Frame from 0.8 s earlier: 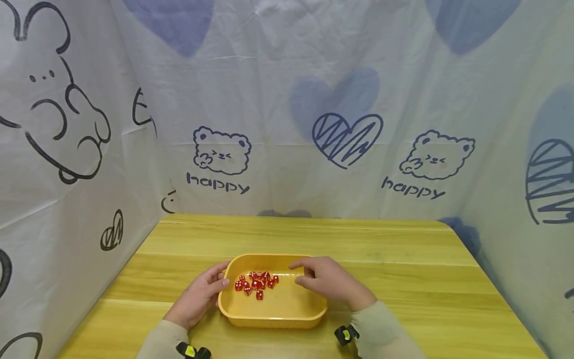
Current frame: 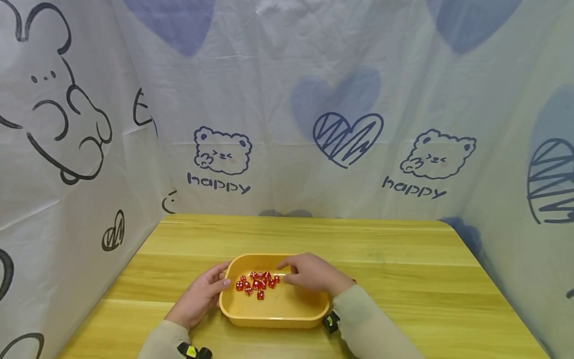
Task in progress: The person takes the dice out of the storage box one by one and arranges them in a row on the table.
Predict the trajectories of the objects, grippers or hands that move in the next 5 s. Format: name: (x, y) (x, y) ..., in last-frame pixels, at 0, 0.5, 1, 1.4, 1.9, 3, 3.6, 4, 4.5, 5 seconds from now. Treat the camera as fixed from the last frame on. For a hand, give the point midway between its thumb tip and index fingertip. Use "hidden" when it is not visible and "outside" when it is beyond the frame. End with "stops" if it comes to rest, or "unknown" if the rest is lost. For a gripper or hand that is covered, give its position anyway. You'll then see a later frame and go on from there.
red die with white dots: (276, 279) (276, 279) (278, 286) (280, 290) (277, 285) (277, 271) (291, 263) (302, 260) (325, 259) (342, 265)
right hand: (278, 269) (275, 273) (275, 283) (279, 285) (275, 280) (275, 267) (288, 258) (298, 255) (319, 255) (336, 260)

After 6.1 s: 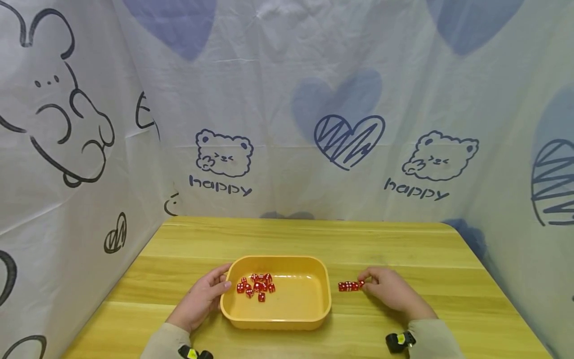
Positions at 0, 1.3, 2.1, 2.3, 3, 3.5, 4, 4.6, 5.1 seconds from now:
right hand: (354, 277) (351, 280) (346, 274) (342, 272) (327, 270) (310, 268) (284, 271) (265, 279) (262, 286)

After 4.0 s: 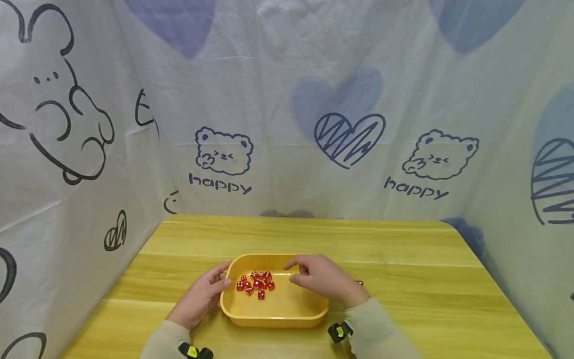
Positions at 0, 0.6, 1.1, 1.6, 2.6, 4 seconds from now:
red die with white dots: (261, 295) (261, 295) (261, 295) (261, 300) (263, 309) (295, 272)
right hand: (284, 270) (265, 278) (262, 284) (263, 295) (262, 303) (291, 268)

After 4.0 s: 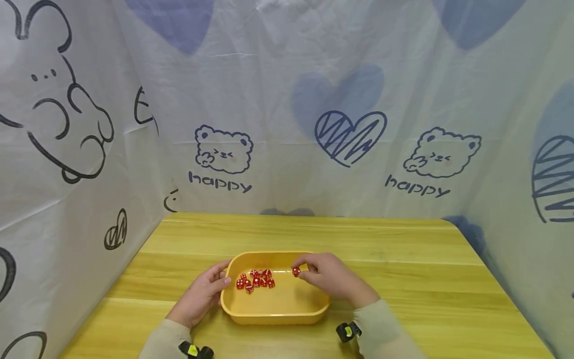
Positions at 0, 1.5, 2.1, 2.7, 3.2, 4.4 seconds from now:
red die with white dots: (296, 271) (358, 273) (366, 281) (366, 282) (366, 282) hidden
right hand: (292, 267) (351, 266) (359, 275) (358, 277) (358, 276) (345, 268)

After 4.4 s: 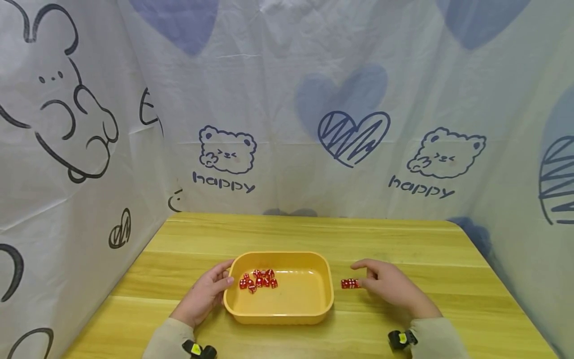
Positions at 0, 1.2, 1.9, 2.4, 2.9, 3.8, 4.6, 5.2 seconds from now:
red die with white dots: (274, 283) (274, 283) (274, 283) (274, 283) (274, 283) (278, 283) (281, 286) (282, 275)
right hand: (348, 269) (311, 264) (287, 266) (274, 273) (273, 280) (277, 281) (279, 282) (280, 271)

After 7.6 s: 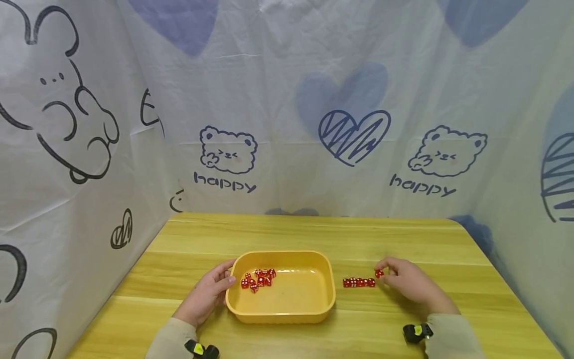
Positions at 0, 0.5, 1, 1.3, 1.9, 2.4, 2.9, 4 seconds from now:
right hand: (369, 269) (369, 274) (369, 277) (369, 277) (368, 277) (366, 269) (357, 260) (311, 249)

